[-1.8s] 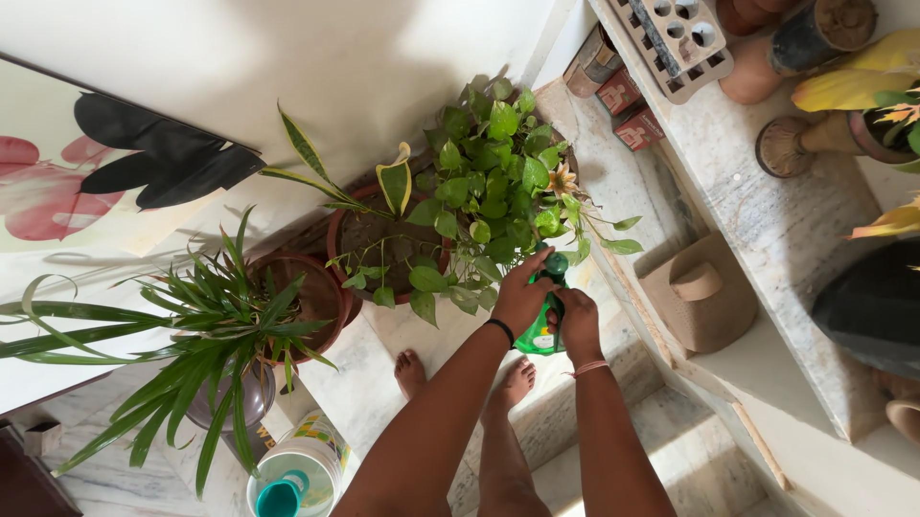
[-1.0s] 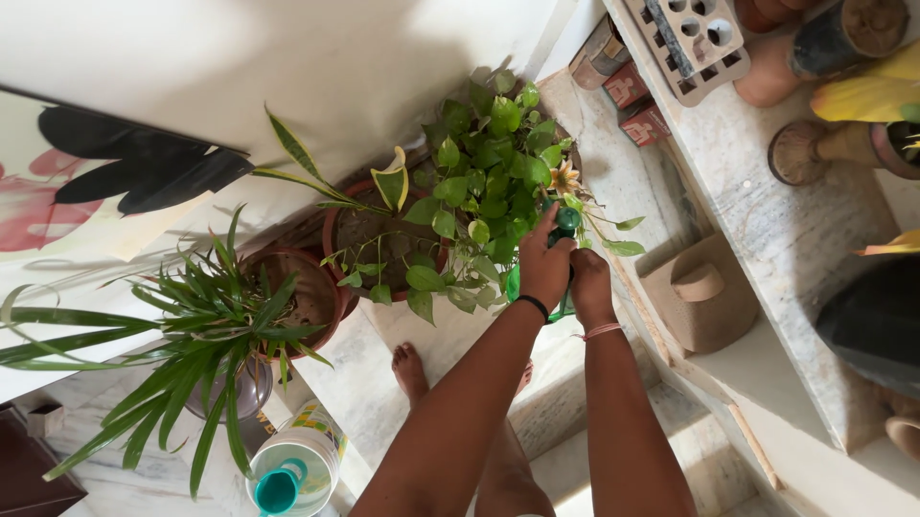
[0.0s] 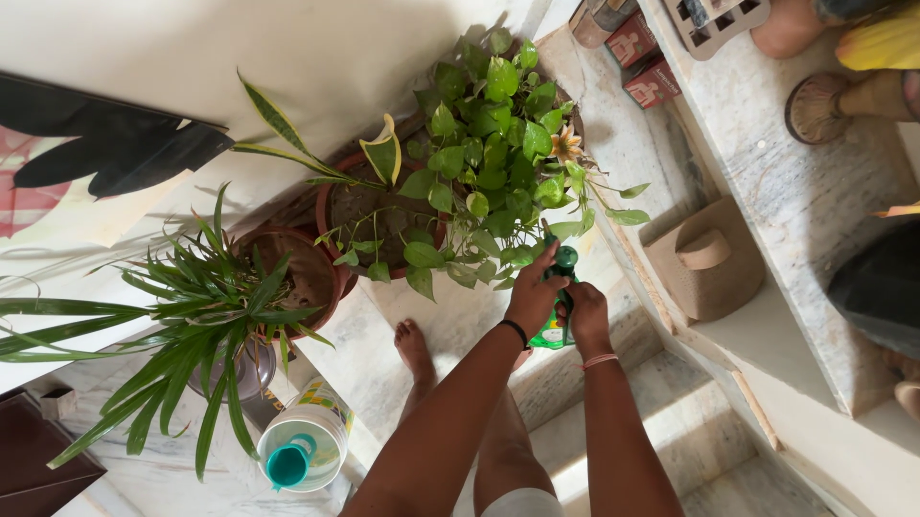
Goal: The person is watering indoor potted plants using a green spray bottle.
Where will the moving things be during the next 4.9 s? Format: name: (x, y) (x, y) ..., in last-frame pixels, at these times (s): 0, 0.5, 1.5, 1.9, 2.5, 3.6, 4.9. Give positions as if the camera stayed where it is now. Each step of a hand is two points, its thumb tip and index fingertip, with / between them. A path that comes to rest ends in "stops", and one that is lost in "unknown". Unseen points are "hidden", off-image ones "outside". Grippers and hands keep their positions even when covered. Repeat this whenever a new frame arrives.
green pump spray bottle: (552, 309) (528, 307) (557, 332) (563, 351) (529, 360) (532, 297) (550, 295)
left hand: (565, 281)/(559, 242) (518, 273)/(520, 248) (551, 309)/(559, 287) (571, 326)/(575, 300) (516, 332)/(529, 321) (535, 276)/(526, 238) (557, 277)/(552, 245)
right hand: (570, 280)/(565, 295) (534, 281)/(538, 297) (570, 315)/(569, 331) (583, 333)/(576, 345) (535, 349)/(538, 365) (545, 272)/(539, 286) (566, 263)/(557, 279)

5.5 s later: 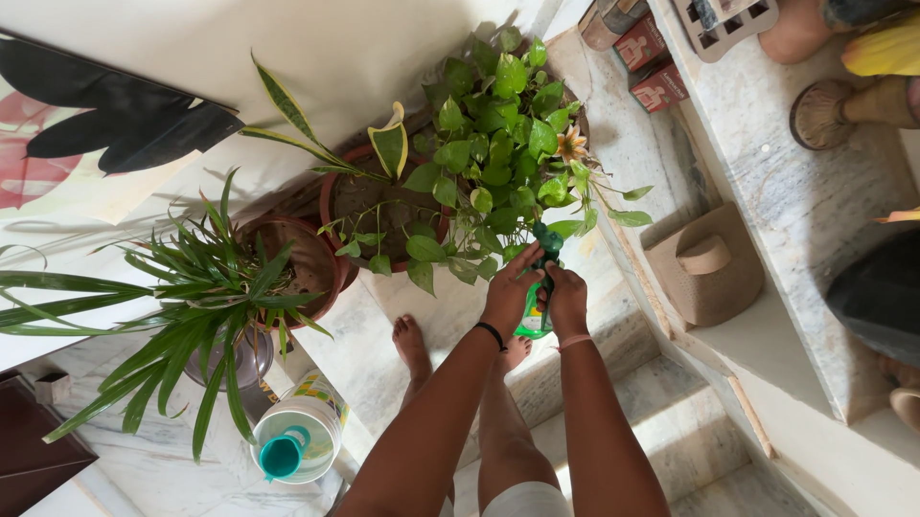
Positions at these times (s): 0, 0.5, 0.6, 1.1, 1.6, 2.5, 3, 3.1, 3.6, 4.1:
green pump spray bottle: (538, 294) (530, 267) (529, 268) (518, 278) (526, 302) (517, 349) (524, 368) (525, 376) (545, 379) (547, 382)
left hand: (538, 274)/(536, 241) (531, 294)/(535, 274) (536, 294)/(537, 276) (515, 300)/(527, 292) (519, 332)/(531, 322) (504, 378)/(518, 368) (502, 351)/(504, 331) (505, 348)/(508, 329) (533, 343)/(535, 330) (530, 355)/(527, 347)
right hand: (549, 263)/(543, 281) (555, 247)/(546, 265) (556, 248)/(546, 262) (538, 274)/(539, 293) (545, 292)/(545, 310) (540, 340)/(539, 358) (534, 368)/(540, 387) (536, 370)/(539, 386) (556, 373)/(558, 389) (562, 372)/(562, 387)

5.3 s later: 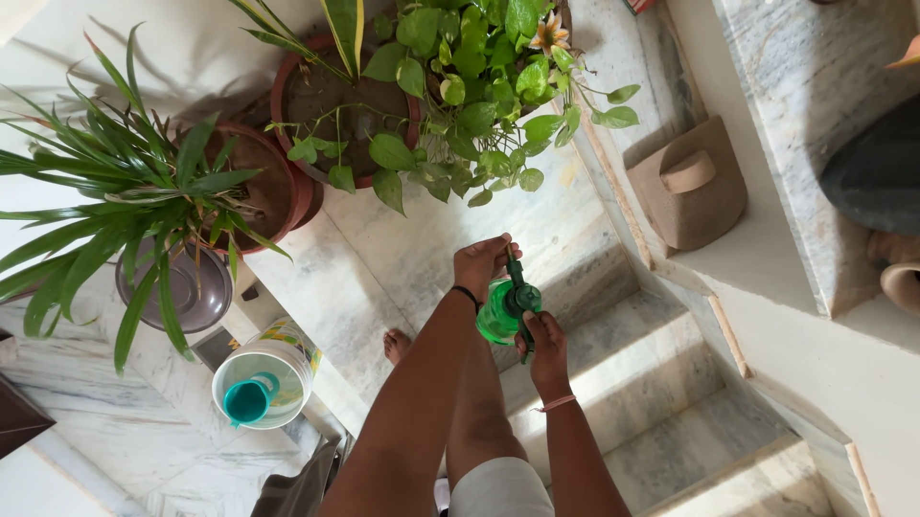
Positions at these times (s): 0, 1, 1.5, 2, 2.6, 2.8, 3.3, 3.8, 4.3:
green pump spray bottle: (507, 306) (471, 244) (446, 204) (433, 179) (439, 206) (437, 214) (445, 217) (440, 205) (442, 196)
left hand: (506, 237)/(509, 243) (527, 213)/(511, 212) (481, 208)/(469, 213) (510, 185)/(497, 184) (479, 222)/(461, 247) (473, 225)/(453, 259) (492, 224)/(480, 232) (498, 215)/(480, 236) (497, 216)/(486, 226)
right hand: (527, 313)/(528, 332) (480, 249)/(501, 237) (473, 245)/(472, 238) (477, 224)/(521, 190) (459, 245)/(493, 211) (512, 226)/(482, 241) (488, 264)/(486, 258) (481, 238)/(503, 217) (495, 234)/(493, 228)

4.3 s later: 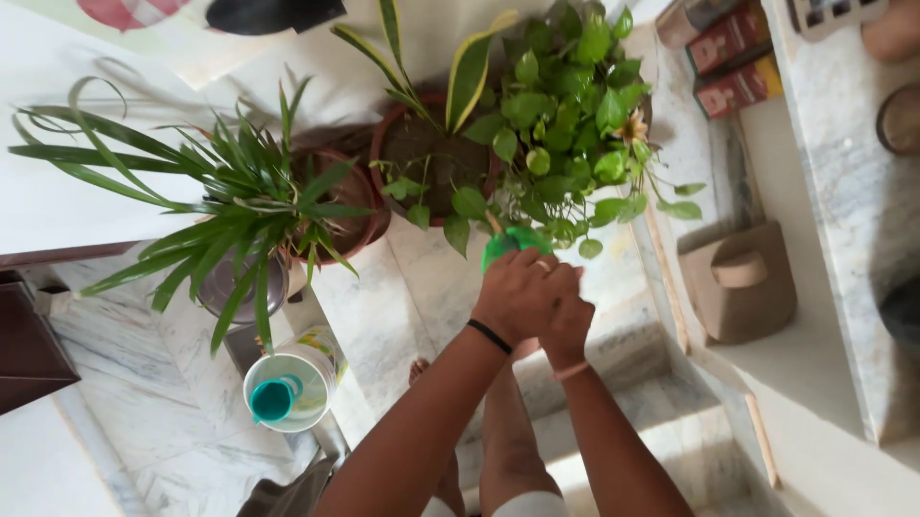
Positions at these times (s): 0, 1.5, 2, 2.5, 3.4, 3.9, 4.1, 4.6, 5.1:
green pump spray bottle: (516, 250) (522, 253) (527, 248) (544, 239) (510, 255) (504, 260) (512, 254) (523, 266) (541, 342)
left hand: (575, 281)/(564, 287) (571, 285)/(558, 293) (539, 304)/(522, 332) (511, 280)/(495, 300) (516, 321)/(494, 344) (519, 354)/(509, 352) (510, 405)/(487, 409) (535, 296)/(521, 305) (526, 286)/(543, 281)
right hand: (547, 291)/(546, 285) (533, 294)/(546, 293) (533, 289)/(541, 284) (536, 292)/(541, 274) (515, 320)/(524, 296) (518, 316)/(522, 298) (527, 311)/(526, 294) (517, 323)/(525, 309) (562, 369)/(556, 370)

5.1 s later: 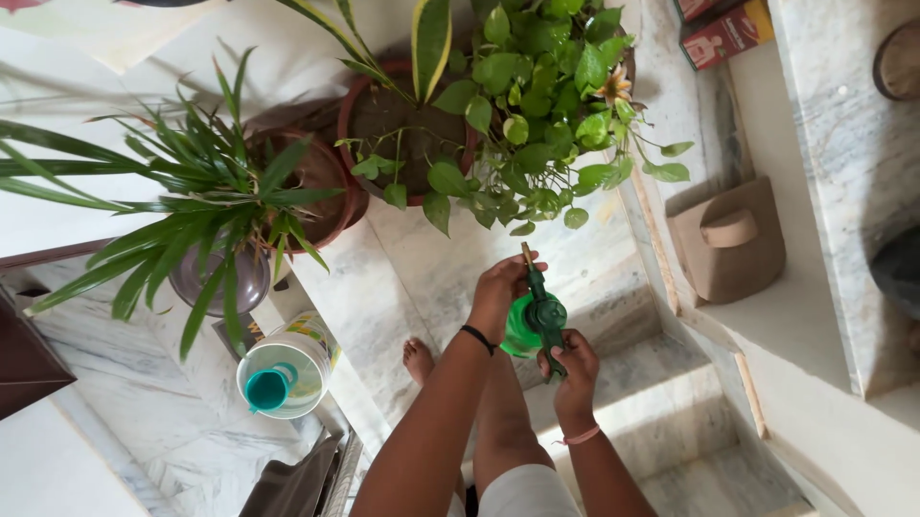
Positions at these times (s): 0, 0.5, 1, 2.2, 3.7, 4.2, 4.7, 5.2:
green pump spray bottle: (533, 319) (557, 336) (526, 324) (553, 334) (581, 268) (625, 292) (635, 283) (606, 259)
left hand: (514, 261)/(532, 253) (553, 287)/(561, 281) (503, 287)/(512, 277) (493, 316)/(498, 309) (581, 229)/(590, 220) (630, 259)/(638, 255) (639, 249)/(637, 239) (584, 223)/(594, 219)
right hand: (556, 347)/(551, 348) (575, 347)/(572, 351) (539, 333)/(539, 339) (573, 331)/(570, 336) (596, 272)/(590, 276) (649, 284)/(637, 288) (655, 274)/(646, 280) (627, 255)/(624, 265)

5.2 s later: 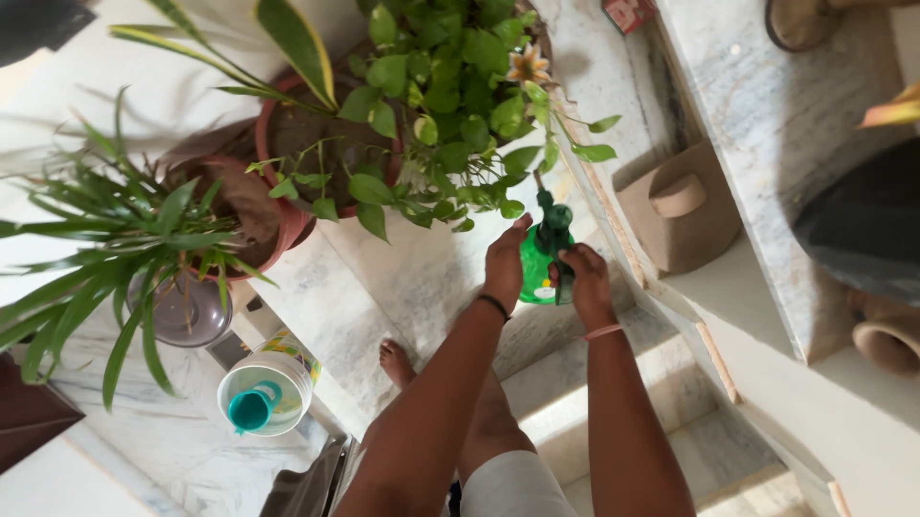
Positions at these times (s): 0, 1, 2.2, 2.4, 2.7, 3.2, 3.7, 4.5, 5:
green pump spray bottle: (545, 260) (411, 281) (373, 274) (379, 278) (387, 284) (398, 297) (396, 297) (409, 313) (385, 309)
left hand: (517, 227)/(529, 220) (473, 385)/(502, 377) (351, 236)/(354, 215) (361, 246)/(359, 220) (375, 243)/(374, 222) (388, 251)/(388, 230) (385, 250)/(385, 227) (400, 257)/(399, 240) (364, 293)/(357, 274)
right hand: (564, 253)/(563, 263) (412, 260)/(421, 271) (368, 259)/(379, 274) (371, 264)/(382, 280) (380, 267)/(389, 283) (388, 273)/(397, 291) (389, 272)/(397, 289) (396, 283)/(402, 301) (364, 313)/(377, 323)

